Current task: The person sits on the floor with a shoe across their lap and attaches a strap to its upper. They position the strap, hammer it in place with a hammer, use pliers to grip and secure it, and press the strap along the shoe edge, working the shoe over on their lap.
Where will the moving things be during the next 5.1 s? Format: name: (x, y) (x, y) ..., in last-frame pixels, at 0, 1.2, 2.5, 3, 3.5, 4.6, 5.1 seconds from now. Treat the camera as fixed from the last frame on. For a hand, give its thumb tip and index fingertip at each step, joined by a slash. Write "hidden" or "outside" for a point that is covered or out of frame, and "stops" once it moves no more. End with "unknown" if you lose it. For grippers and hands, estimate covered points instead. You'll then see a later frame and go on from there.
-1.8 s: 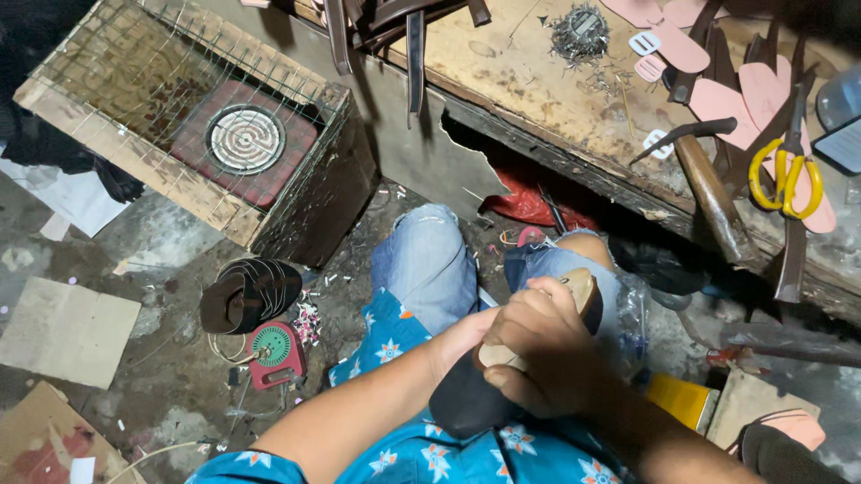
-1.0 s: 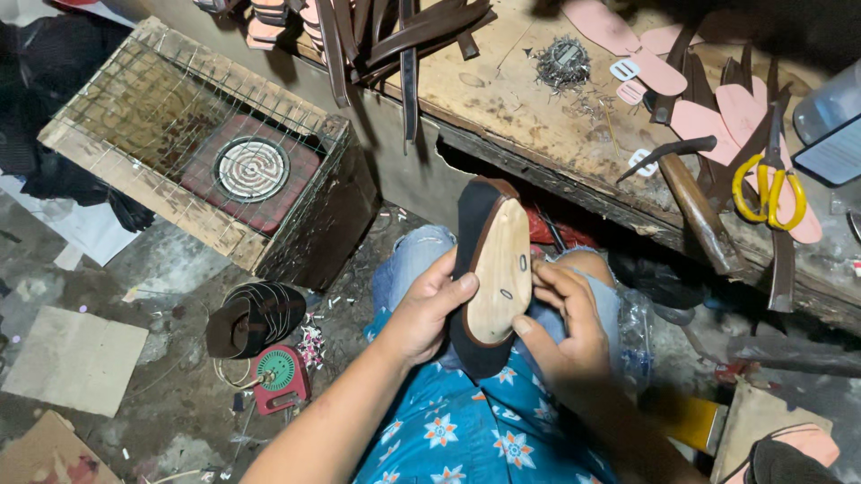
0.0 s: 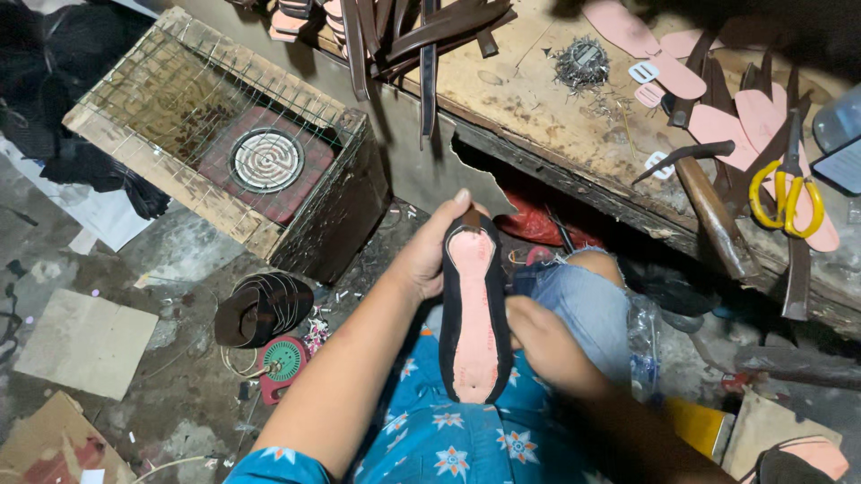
black shoe on a wooden last with pink insole and brown heel strap: (472, 309) (466, 315) (471, 314) (471, 315) (466, 315) (434, 243) (434, 251)
gray-handled pincer pliers: hidden (564, 307) (518, 251) (516, 246) (533, 267) (464, 300) (485, 316)
left hand: (464, 190)/(485, 218) (451, 208)/(462, 224) (460, 207)/(476, 227) (462, 213)/(479, 227) (453, 212)/(466, 229) (436, 174)/(438, 194) (441, 181)/(434, 201)
right hand: (504, 312)/(490, 308) (588, 327)/(577, 325) (524, 280)/(523, 260) (519, 272)/(530, 272) (540, 300)/(539, 284) (471, 310)/(428, 295) (488, 300)/(446, 311)

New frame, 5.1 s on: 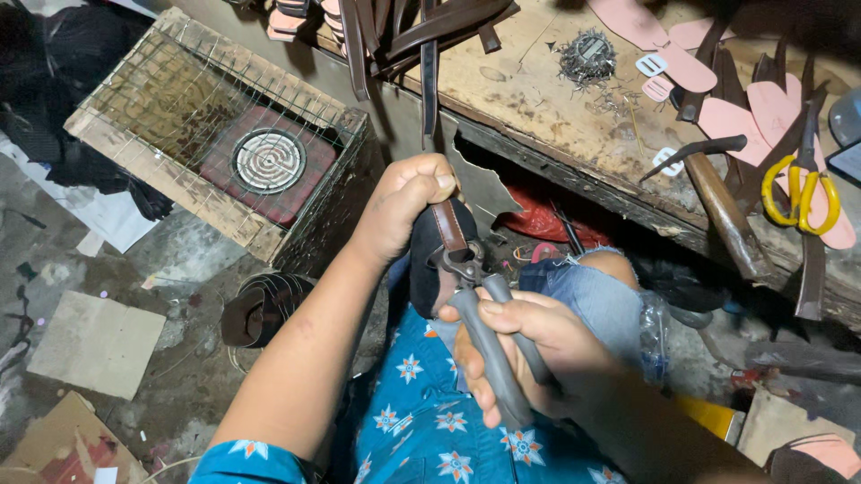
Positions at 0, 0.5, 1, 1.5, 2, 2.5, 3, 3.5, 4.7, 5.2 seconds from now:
gray-handled pincer pliers: (490, 320) (469, 296) (503, 279) (476, 303) (464, 317) (476, 324) (467, 310) (497, 316) (509, 269) (603, 140)
left hand: (443, 182)/(437, 203) (433, 174)/(427, 194) (453, 162)/(442, 187) (437, 165)/(426, 187) (432, 174)/(439, 192) (432, 180)/(440, 197) (428, 174)/(419, 201) (436, 184)/(429, 207) (398, 163)/(414, 178) (429, 214)/(399, 145)
right hand: (493, 303)/(450, 315) (466, 295)/(446, 304) (498, 283)/(474, 271) (484, 279)/(433, 291) (473, 286)/(414, 299) (478, 296)/(425, 294) (459, 291)/(445, 300) (491, 296)/(446, 296) (491, 262)/(481, 264) (590, 124)/(584, 135)

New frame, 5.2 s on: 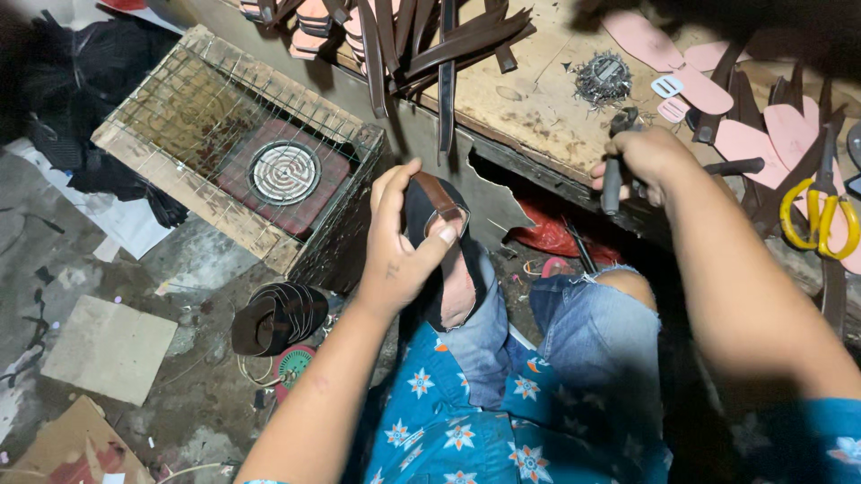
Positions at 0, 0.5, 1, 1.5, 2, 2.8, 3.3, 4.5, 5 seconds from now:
black shoe on a wooden last with pink insole and brown heel strap: (445, 255) (450, 264) (432, 236) (180, 282) (261, 211) (263, 185) (267, 188) (388, 268) (425, 279)
gray-handled pincer pliers: (618, 159) (542, 242) (502, 252) (633, 276) (643, 282) (652, 292) (652, 293) (453, 276) (506, 301)
left hand: (445, 231)/(418, 163) (442, 254)/(422, 188) (423, 272)/(449, 237) (209, 285)/(190, 282) (282, 256)/(213, 240) (246, 201)/(231, 207) (200, 224)/(225, 202) (359, 330)/(383, 239) (417, 229)/(426, 236)
right hand: (604, 143)/(597, 153) (519, 275)/(517, 246) (476, 258)/(484, 237) (609, 287)/(639, 269) (615, 290)/(652, 276) (626, 302)/(664, 294) (625, 301)/(664, 293) (434, 320)/(437, 271) (479, 326)/(481, 290)

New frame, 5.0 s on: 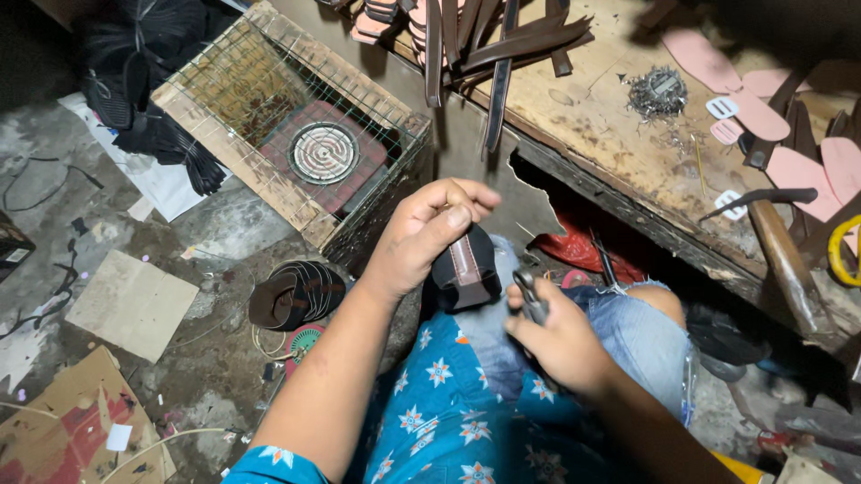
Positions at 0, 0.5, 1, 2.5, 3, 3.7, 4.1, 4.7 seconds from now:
black shoe on a wooden last with pink insole and brown heel strap: (463, 266) (496, 285) (510, 284) (485, 279) (489, 291) (474, 275) (468, 286) (494, 266)
gray-handled pincer pliers: (531, 302) (537, 352) (556, 324) (521, 310) (537, 359) (515, 345) (536, 360) (527, 287)
left hand: (462, 216)/(468, 225) (493, 235)/(488, 251) (503, 221)/(487, 240) (462, 231)/(468, 250) (480, 240)/(484, 256) (458, 216)/(467, 236) (459, 236)/(467, 253) (471, 197)/(476, 220)
right hand: (502, 324)/(507, 290) (532, 382)/(500, 340) (524, 331)/(562, 302) (492, 311)/(513, 293) (531, 363)/(502, 352) (502, 364)/(486, 356) (534, 341)/(506, 357) (520, 310)/(534, 285)

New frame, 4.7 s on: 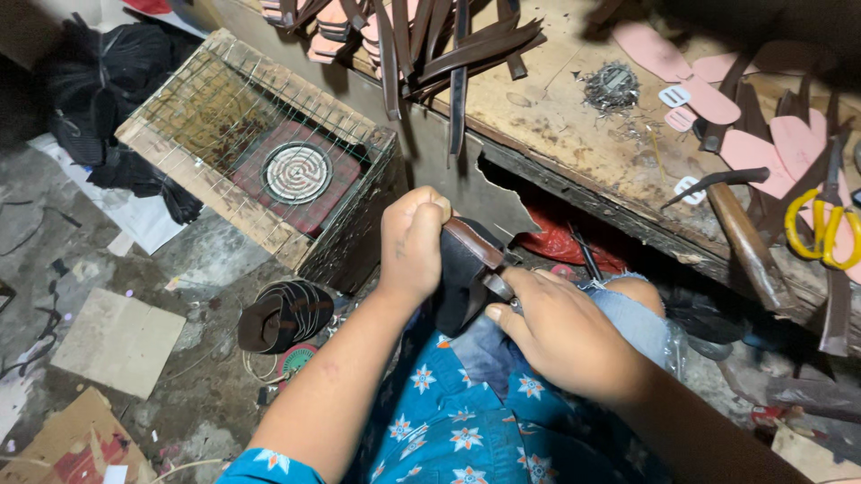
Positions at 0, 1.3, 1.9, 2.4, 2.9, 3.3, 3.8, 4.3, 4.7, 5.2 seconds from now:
black shoe on a wooden last with pink insole and brown heel strap: (465, 272) (506, 271) (500, 302) (499, 340) (502, 354) (501, 355) (480, 242) (494, 245) (501, 247) (486, 256)
gray-handled pincer pliers: (500, 289) (546, 287) (539, 298) (536, 318) (534, 326) (536, 321) (531, 292) (519, 285) (514, 290) (501, 310)
left hand: (436, 206)/(444, 228) (495, 196)/(481, 225) (484, 224)/(505, 247) (493, 355)/(497, 279) (528, 384)/(507, 314) (515, 323)/(517, 309) (479, 211)/(501, 199) (488, 217)/(503, 210) (494, 225)/(506, 213) (488, 265)/(494, 219)
right hand: (495, 313)/(507, 286) (533, 293)/(560, 270) (500, 318)/(510, 285) (494, 340)/(503, 299) (499, 355)/(506, 304) (502, 340)/(507, 304) (499, 304)/(512, 275) (516, 312)/(511, 254) (525, 322)/(531, 301) (497, 329)/(504, 305)

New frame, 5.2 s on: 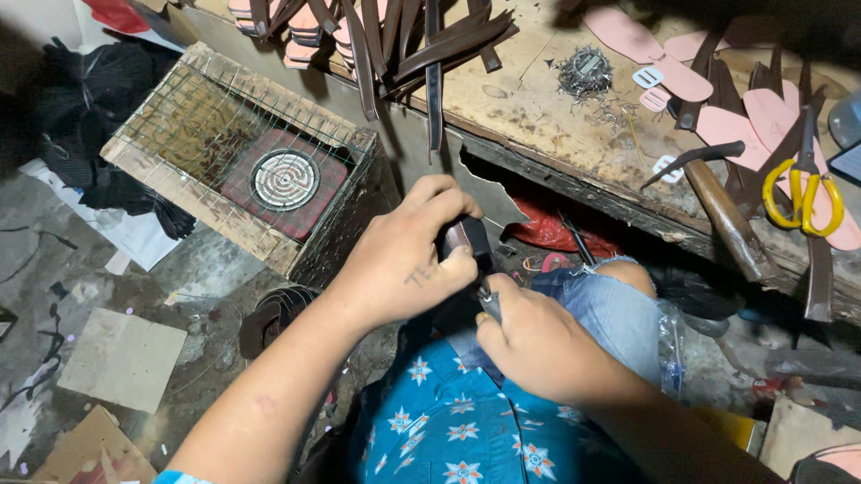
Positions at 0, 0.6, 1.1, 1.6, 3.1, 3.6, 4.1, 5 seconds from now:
black shoe on a wooden last with pink insole and brown heel strap: (467, 247) (474, 251) (472, 252) (468, 262) (436, 269) (421, 269) (409, 275) (405, 279)
gray-handled pincer pliers: (490, 300) (505, 279) (499, 279) (492, 293) (455, 295) (436, 297) (417, 307) (417, 324)
left hand: (468, 256)/(472, 210) (468, 260)/(470, 218) (473, 262)/(469, 223) (470, 274)/(461, 235) (425, 281)/(429, 246) (401, 290)/(403, 252) (384, 299)/(384, 264) (373, 299)/(370, 263)
right hand: (486, 319)/(493, 295) (520, 319)/(516, 258) (505, 317)/(509, 268) (496, 311)/(503, 276) (443, 310)/(455, 286) (434, 327)/(446, 316) (407, 326)/(429, 306) (413, 349)/(416, 347)

